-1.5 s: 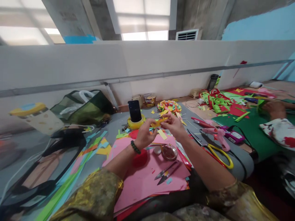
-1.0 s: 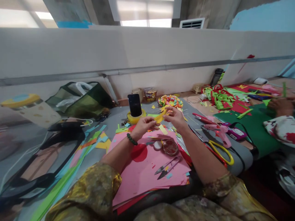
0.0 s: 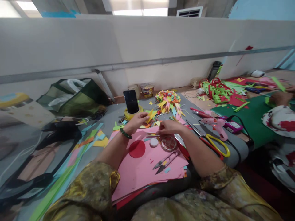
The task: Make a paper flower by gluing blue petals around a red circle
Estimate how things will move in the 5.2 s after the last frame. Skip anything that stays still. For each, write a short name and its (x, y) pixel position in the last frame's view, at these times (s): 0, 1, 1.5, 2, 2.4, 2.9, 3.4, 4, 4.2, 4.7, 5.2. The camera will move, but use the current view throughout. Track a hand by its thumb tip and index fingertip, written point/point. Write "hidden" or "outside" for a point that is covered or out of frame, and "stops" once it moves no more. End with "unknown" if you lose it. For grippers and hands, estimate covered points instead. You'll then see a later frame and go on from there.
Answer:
bunch of colored paper scraps: (151, 115) (154, 123) (150, 122) (150, 124) (151, 125) (151, 124) (152, 125) (155, 123) (155, 123) (153, 124) (155, 125)
left hand: (154, 117)/(150, 119) (155, 112)/(157, 114) (153, 115)/(153, 116) (152, 118)/(153, 117) (155, 119)/(155, 120) (155, 119)/(155, 120) (156, 120)/(156, 119) (164, 120)/(161, 119) (163, 118)/(160, 118) (159, 118)/(159, 119) (159, 115)/(161, 120)
right hand: (158, 134)/(161, 134) (151, 119)/(154, 118) (180, 127)/(179, 124) (177, 111)/(178, 110) (181, 124)/(179, 125) (178, 123)/(178, 122) (175, 114)/(175, 117) (152, 118)/(158, 123) (159, 114)/(162, 117) (173, 115)/(175, 115) (157, 120)/(161, 122)

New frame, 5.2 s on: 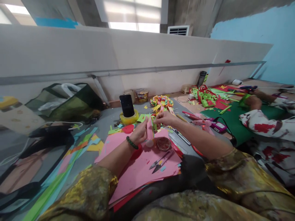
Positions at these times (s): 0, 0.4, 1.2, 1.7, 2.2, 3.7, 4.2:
bunch of colored paper scraps: (150, 128) (151, 129) (155, 131) (151, 128) (150, 129) (134, 113) (146, 121)
left hand: (154, 118)/(156, 122) (154, 125)/(155, 122) (159, 124)/(160, 128) (155, 125)/(157, 123) (155, 125)/(156, 123) (139, 111)/(140, 104) (150, 121)/(151, 118)
right hand: (152, 123)/(156, 124) (180, 131)/(179, 131) (167, 129)/(166, 133) (182, 131)/(184, 133) (175, 126)/(170, 122) (145, 100)/(143, 99) (151, 110)/(151, 117)

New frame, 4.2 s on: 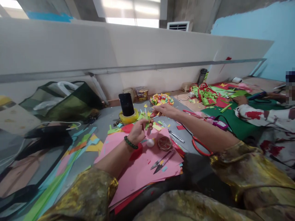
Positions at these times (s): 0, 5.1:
left hand: (150, 120)/(152, 116) outside

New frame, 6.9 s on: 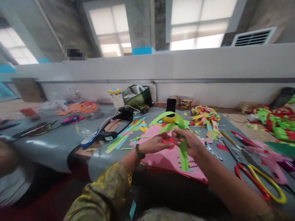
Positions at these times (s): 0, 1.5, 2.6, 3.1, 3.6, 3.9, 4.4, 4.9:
long green paper strip: (180, 126) (165, 147) (158, 158) (157, 158) (162, 150) (173, 140) (180, 134) (179, 139)
left hand: (176, 145)/(175, 144) (171, 126)/(172, 129) (177, 134)/(176, 143) (175, 133)/(176, 141) (177, 136)/(175, 144) (175, 134)/(175, 145) (175, 138)/(174, 145) (134, 128)/(132, 133)
right hand: (172, 130)/(176, 135) (175, 138)/(177, 141) (174, 128)/(176, 123) (174, 130)/(174, 125) (181, 122)/(184, 119) (191, 117)/(196, 115) (197, 116)/(201, 114) (192, 119)/(196, 117)

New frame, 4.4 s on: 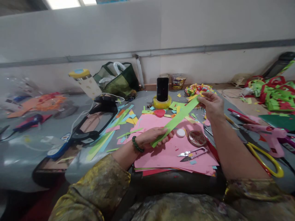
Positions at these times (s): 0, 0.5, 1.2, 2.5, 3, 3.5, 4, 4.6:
long green paper strip: (177, 120) (174, 126) (172, 129) (179, 110) (168, 139) (168, 145) (160, 148) (169, 143)
long green paper strip: (102, 141) (102, 141) (113, 132) (216, 150) (185, 134) (188, 138) (187, 135) (193, 141)
left hand: (172, 128)/(172, 138) (119, 122)/(119, 126) (127, 122)/(122, 125) (184, 107)/(185, 112) (186, 117)/(185, 123) (186, 118)/(183, 122) (184, 113)/(179, 120) (189, 121)/(187, 123)
right hand: (196, 98)/(201, 95) (190, 102)/(194, 99) (186, 105)/(190, 101) (190, 112)/(189, 105) (181, 106)/(184, 104) (178, 111)/(180, 108) (176, 112)/(180, 109) (182, 108)/(185, 103)

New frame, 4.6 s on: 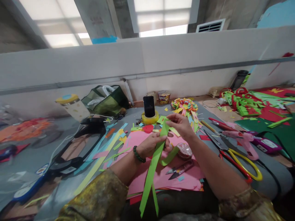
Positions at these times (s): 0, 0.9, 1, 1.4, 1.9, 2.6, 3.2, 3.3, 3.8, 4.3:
long green paper strip: (155, 161) (163, 144) (161, 139) (162, 134) (159, 138) (156, 141) (156, 139) (156, 138) (158, 143) (161, 136)
long green paper strip: (170, 157) (163, 144) (161, 139) (162, 134) (159, 138) (156, 141) (156, 139) (156, 138) (158, 143) (161, 136)
left hand: (171, 136)/(171, 137) (169, 139)/(170, 142) (164, 134)/(167, 136) (163, 133)/(167, 134) (155, 123)/(167, 133) (163, 133)/(161, 134) (160, 135)/(161, 132) (160, 135)/(161, 132) (164, 138)/(169, 136) (168, 134)/(167, 139)
right hand: (165, 123)/(167, 119) (177, 111)/(182, 109) (177, 109)/(179, 109) (159, 126)/(163, 128) (165, 123)/(160, 125) (161, 128)/(157, 131) (163, 129)/(157, 131) (164, 126)/(159, 124) (158, 128)/(161, 125) (162, 121)/(166, 120)

